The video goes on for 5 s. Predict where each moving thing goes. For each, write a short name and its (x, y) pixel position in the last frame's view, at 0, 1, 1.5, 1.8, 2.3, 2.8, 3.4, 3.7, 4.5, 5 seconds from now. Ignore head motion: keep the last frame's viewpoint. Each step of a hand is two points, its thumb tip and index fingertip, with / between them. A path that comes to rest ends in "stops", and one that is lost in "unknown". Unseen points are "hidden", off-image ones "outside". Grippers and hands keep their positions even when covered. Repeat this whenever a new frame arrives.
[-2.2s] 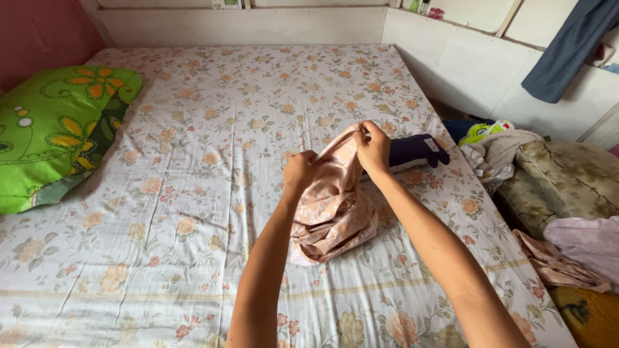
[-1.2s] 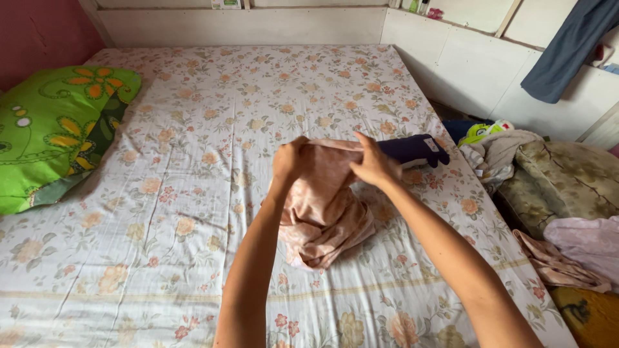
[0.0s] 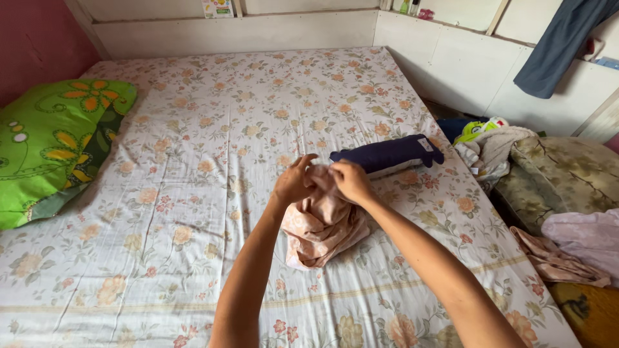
peach patterned pillowcase: (324, 220) (325, 201) (330, 190) (311, 210) (321, 218) (324, 227) (326, 214) (326, 214) (330, 214) (344, 209)
left hand: (311, 193)/(318, 165) (303, 174)/(296, 155) (291, 162)/(299, 164) (288, 197)/(283, 188) (272, 196)/(271, 200) (303, 194)/(299, 199) (292, 188)/(291, 190) (302, 187)/(292, 186) (298, 189)/(298, 180) (280, 171)/(292, 173)
right hand: (332, 174)/(329, 174) (342, 150)/(342, 146) (332, 193)/(329, 162) (342, 185)/(337, 173) (347, 180)/(348, 181) (327, 199)/(324, 195) (328, 195)/(337, 187) (346, 166)/(347, 167) (319, 180)/(313, 176) (352, 169)/(349, 163)

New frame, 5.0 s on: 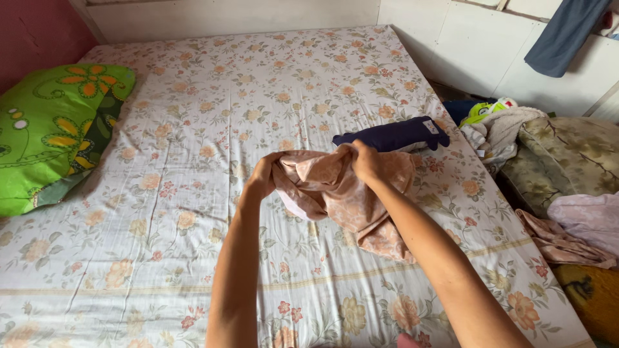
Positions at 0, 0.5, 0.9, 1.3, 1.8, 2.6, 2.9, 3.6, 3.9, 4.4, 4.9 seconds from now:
left hand: (281, 154)/(294, 156) (275, 152)/(280, 159) (293, 151)/(279, 140) (308, 146)/(304, 150) (302, 139)/(303, 143) (288, 155)/(294, 161) (293, 150)/(302, 150) (298, 159)/(303, 169) (318, 161)/(302, 155) (297, 158)/(294, 163) (268, 144)/(269, 143)
right hand: (356, 153)/(353, 146) (310, 161)/(308, 158) (339, 124)/(339, 123) (347, 123)/(345, 122) (318, 161)/(319, 149) (331, 154)/(332, 137) (326, 162)/(316, 157) (353, 145)/(352, 144) (367, 149)/(365, 149) (365, 147)/(366, 146) (336, 142)/(341, 141)

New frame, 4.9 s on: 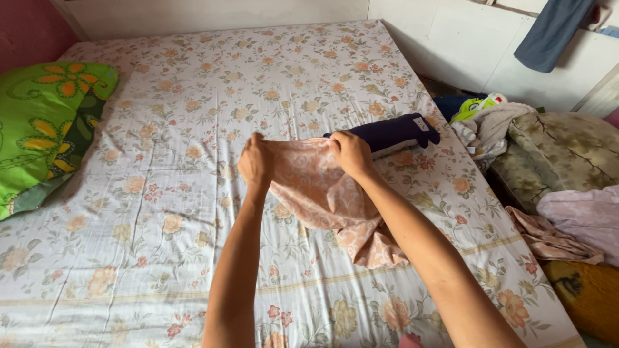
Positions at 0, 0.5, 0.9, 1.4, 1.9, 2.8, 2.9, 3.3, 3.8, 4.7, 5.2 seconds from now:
peach patterned pillowcase: (329, 193) (328, 203) (329, 205) (327, 201) (325, 205) (326, 204) (324, 207) (322, 206) (322, 208) (311, 200) (313, 197)
left hand: (260, 144)/(261, 143) (311, 158)/(307, 153) (304, 145)/(295, 147) (303, 142)/(292, 140) (310, 162)/(310, 144) (315, 153)/(310, 138) (314, 150)/(312, 146) (304, 150)/(307, 153) (315, 146)/(315, 152) (278, 132)/(270, 134) (264, 133)/(274, 132)
right hand: (329, 141)/(334, 140) (322, 155)/(323, 152) (308, 168)/(307, 160) (307, 165)/(310, 161) (323, 150)/(326, 147) (331, 141)/(329, 139) (330, 144)/(328, 140) (329, 156)/(327, 150) (332, 156)/(331, 149) (331, 176)/(329, 167) (320, 151)/(316, 150)

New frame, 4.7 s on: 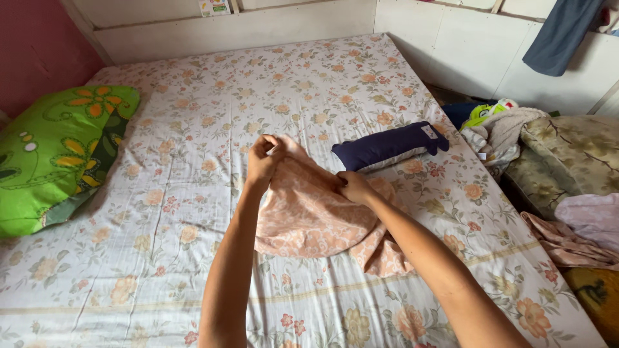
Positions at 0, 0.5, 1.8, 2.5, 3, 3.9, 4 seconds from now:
peach patterned pillowcase: (317, 213) (319, 209) (327, 212) (327, 216) (325, 215) (331, 212) (332, 211)
left hand: (283, 147)/(275, 149) (270, 148)/(279, 147) (312, 154)/(310, 128) (314, 164)/(318, 152) (299, 150)/(300, 150) (286, 148)/(288, 141) (285, 150)/(287, 141)
right hand: (337, 188)/(335, 180) (324, 164)/(321, 163) (317, 149)/(316, 145) (326, 164)/(327, 164) (335, 183)/(329, 179) (346, 163)/(348, 159) (349, 159)/(350, 158)

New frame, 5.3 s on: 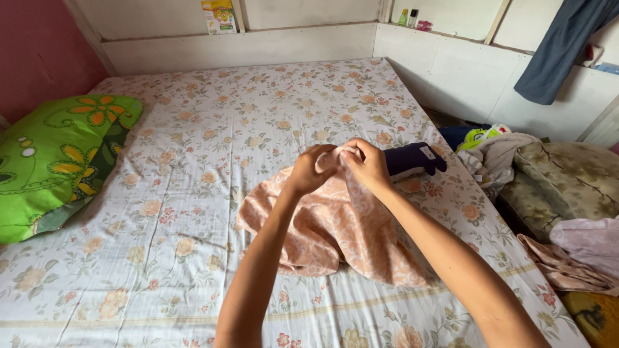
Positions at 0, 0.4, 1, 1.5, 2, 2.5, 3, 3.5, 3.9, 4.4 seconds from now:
peach patterned pillowcase: (334, 220) (330, 211) (320, 224) (309, 253) (281, 244) (247, 221) (232, 222) stops
pale pink cloth: (588, 244) (588, 244) (588, 244) (588, 244) (588, 244) (588, 244) (588, 244) (588, 244) (588, 244) outside
left hand: (336, 173)/(335, 149) (302, 144)/(307, 140) (283, 160)/(286, 160) (282, 288)/(283, 241) (268, 246)/(263, 243) (260, 237)/(249, 215) (345, 197)/(339, 166) (481, 221)/(487, 185) (556, 249)/(560, 211) (568, 226)/(598, 210)
right hand: (344, 156)/(344, 151) (357, 172)/(353, 170) (371, 185)/(366, 180) (348, 267)/(344, 233) (316, 240)/(315, 222) (281, 226)/(283, 195) (356, 193)/(358, 160) (513, 220)/(538, 192) (574, 257)/(599, 228) outside

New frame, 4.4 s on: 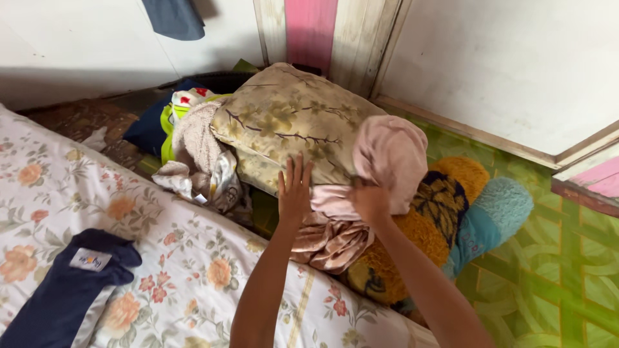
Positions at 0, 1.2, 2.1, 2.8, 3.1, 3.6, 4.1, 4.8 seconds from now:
olive floral pillow: (292, 114) (275, 111) outside outside outside outside outside outside
pale pink cloth: (385, 164) (312, 244) stops
left hand: (302, 188)/(308, 160) (308, 146)/(312, 123) outside outside outside outside outside outside
right hand: (351, 187)/(356, 183) (320, 164)/(337, 145) (11, 319)/outside outside outside outside/(38, 297) outside outside

